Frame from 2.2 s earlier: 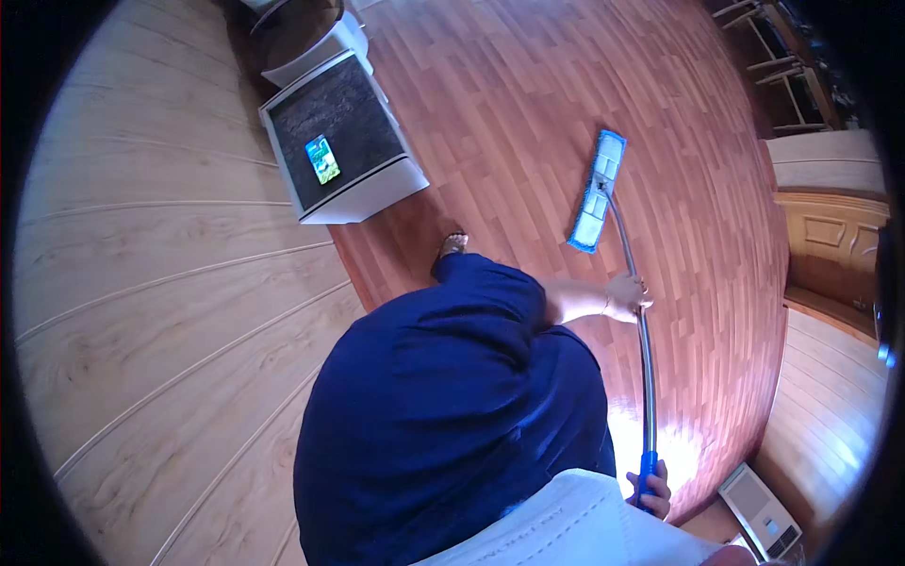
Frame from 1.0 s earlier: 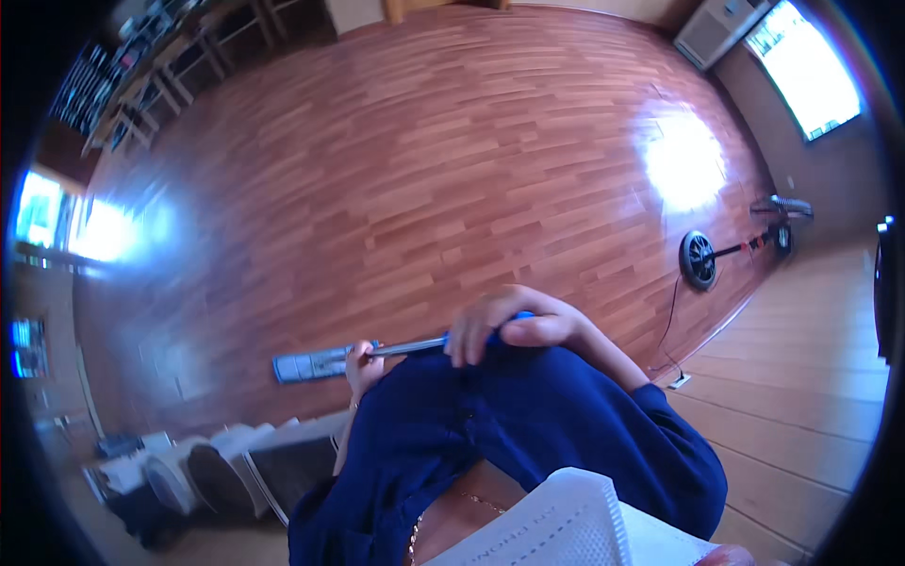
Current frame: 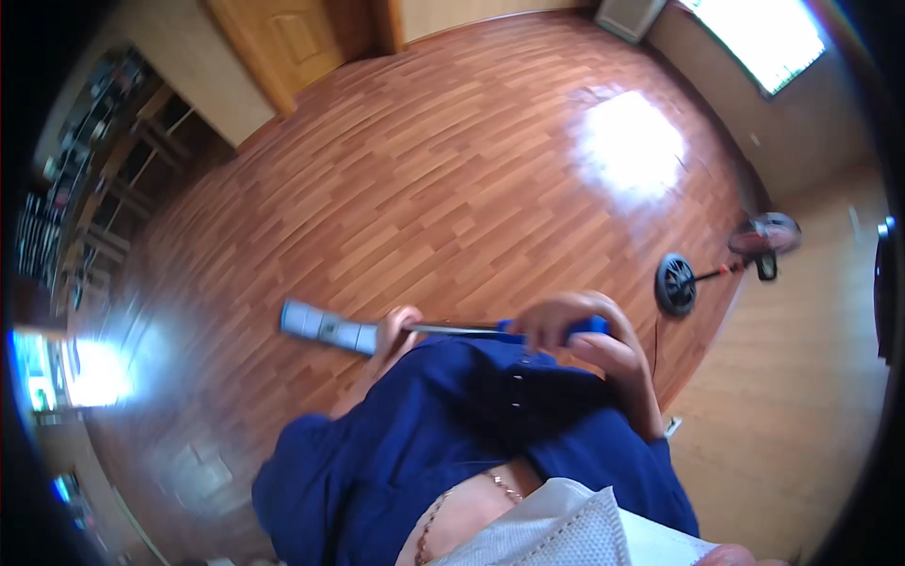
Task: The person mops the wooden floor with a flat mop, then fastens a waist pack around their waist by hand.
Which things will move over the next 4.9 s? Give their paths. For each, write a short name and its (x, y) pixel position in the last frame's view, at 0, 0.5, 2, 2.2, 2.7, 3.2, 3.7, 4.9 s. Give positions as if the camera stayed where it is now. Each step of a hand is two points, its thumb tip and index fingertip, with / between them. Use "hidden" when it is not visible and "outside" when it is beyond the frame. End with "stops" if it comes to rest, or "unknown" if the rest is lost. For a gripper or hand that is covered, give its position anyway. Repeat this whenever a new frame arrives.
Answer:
flat mop with blue pad and metal handle: (332, 330) (456, 134) outside outside outside outside outside outside
left hand: (417, 323)/(418, 322) (557, 216)/(549, 209) (484, 48)/(477, 49) (507, 42)/(500, 42) (516, 31)/(511, 31) (552, 2)/(550, 2) outside outside
right hand: (578, 346)/(554, 348) (724, 227)/(702, 225) outside outside outside outside outside outside

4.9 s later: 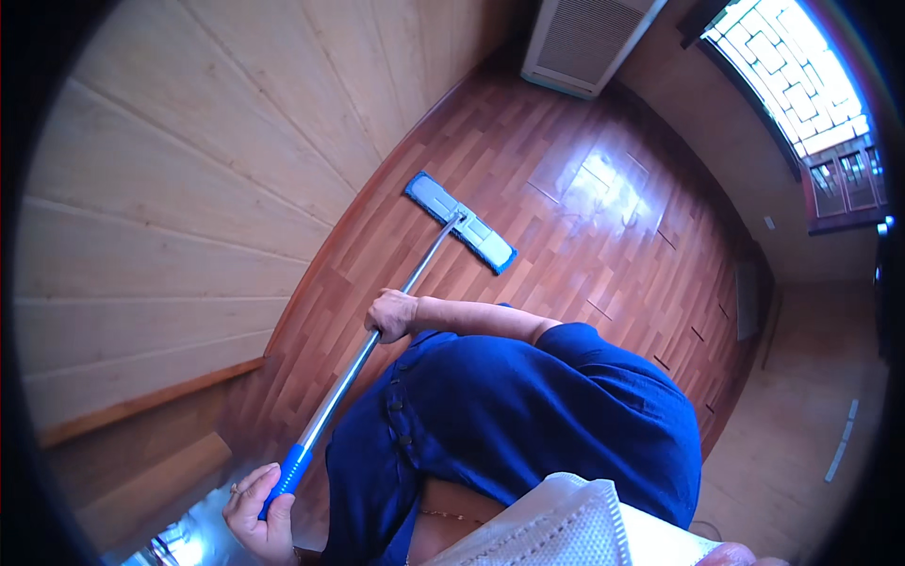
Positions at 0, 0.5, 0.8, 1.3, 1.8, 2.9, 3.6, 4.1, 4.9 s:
flat mop with blue pad and metal handle: (460, 219) (567, 132) (608, 98) (623, 104) (610, 235) (707, 140) (699, 256) (677, 310) (771, 232)
left hand: (285, 494)/(276, 471) (403, 272)/(397, 253) (545, 174)/(535, 165) (586, 224)/(570, 215) (470, 511)/(458, 485) (658, 195)/(649, 179) (593, 441)/(581, 416) (560, 546)/(551, 525) (748, 302)/(739, 300)
right hand: (384, 336)/(383, 332) (472, 217)/(471, 215) (536, 164)/(539, 158) (570, 184)/(564, 180) (504, 399)/(493, 388) (657, 333)/(653, 327) (602, 361)/(591, 338) (569, 435)/(562, 428) (749, 284)/(754, 281)

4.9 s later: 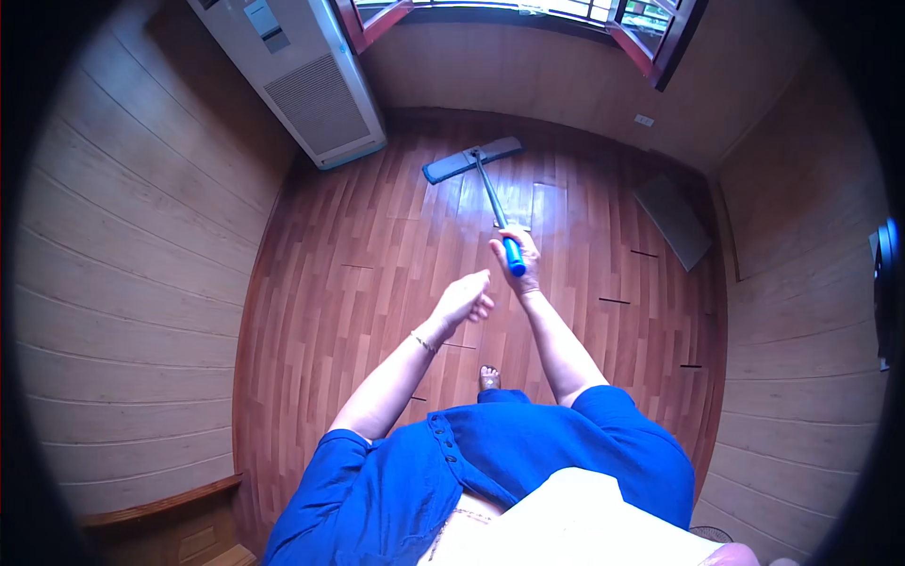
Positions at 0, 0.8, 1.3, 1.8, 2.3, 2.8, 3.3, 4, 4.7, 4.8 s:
flat mop with blue pad and metal handle: (475, 157) (410, 349) (310, 488) outside (332, 561) (443, 417) (545, 407) outside outside outside
left hand: (482, 279)/(487, 279) (549, 386)/(542, 375) (427, 422)/(422, 429) (374, 522)/(378, 534) (393, 499)/(393, 509) (577, 393)/(568, 392) (656, 404)/(654, 400) (464, 523)/(460, 525) outside outside
right hand: (490, 249)/(501, 237) (703, 557)/(699, 541) outside outside outside outside/(725, 560) (759, 552)/(758, 547) outside outside outside

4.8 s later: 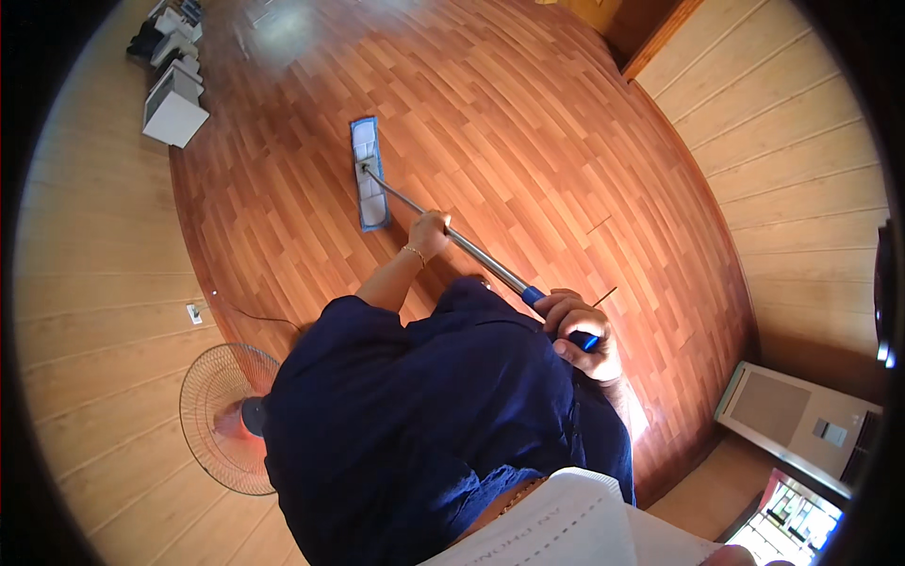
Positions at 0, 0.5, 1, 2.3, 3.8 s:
flat mop with blue pad and metal handle: (368, 170) (416, 278) (435, 308) (265, 263) (187, 290)
left hand: (451, 231)/(444, 230) (509, 312)/(508, 311) (559, 357)/(555, 351) (408, 279)/(405, 276) (264, 270)/(265, 271)
right hand: (552, 353)/(565, 343) (653, 489)/(652, 460) (693, 488)/(689, 478) (541, 335)/(529, 332) (253, 276)/(261, 281)

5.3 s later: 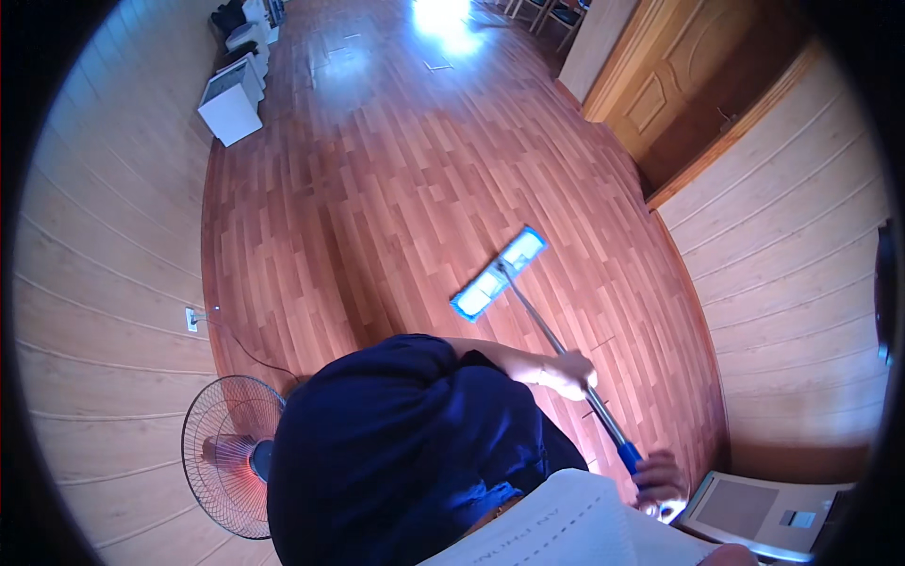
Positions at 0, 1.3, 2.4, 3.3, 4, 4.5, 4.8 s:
flat mop with blue pad and metal handle: (501, 269) (239, 267) (608, 463) outside (600, 500) (602, 519) (607, 546)
left hand: (579, 394)/(577, 391) (261, 389)/(250, 361) (365, 442)/(375, 442) (547, 543)/(555, 535) (513, 412)/(512, 399) (508, 431)/(516, 418) (573, 519)/(583, 510)
right hand: (636, 513)/(639, 494) (281, 333)/(282, 325) (484, 415)/(496, 417) (528, 525)/(519, 534) (523, 412)/(528, 422) (528, 446)/(529, 447) (571, 498)/(574, 498)

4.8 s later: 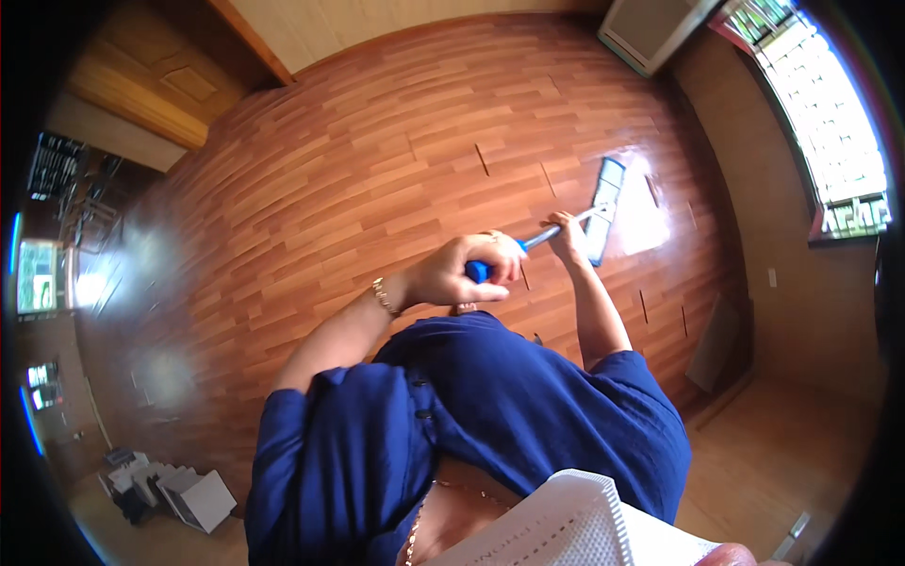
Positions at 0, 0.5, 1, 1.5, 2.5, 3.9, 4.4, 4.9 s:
flat mop with blue pad and metal handle: (602, 209) (545, 188) (327, 265) (244, 416) (256, 444) (231, 293) (292, 188) (210, 252)
left hand: (500, 299)/(484, 289) (475, 311)/(459, 305) (331, 424)/(311, 436) (313, 365)/(292, 370) (343, 346)/(339, 357) (372, 229)/(360, 233) (455, 190)/(450, 184) (333, 206)/(331, 208)
right hand: (543, 229)/(543, 226) (502, 214)/(513, 212) (357, 273)/(366, 266) (305, 372)/(235, 329) (298, 465)/(294, 428) (340, 267)/(320, 229) (414, 240)/(404, 216) (294, 229)/(287, 212)

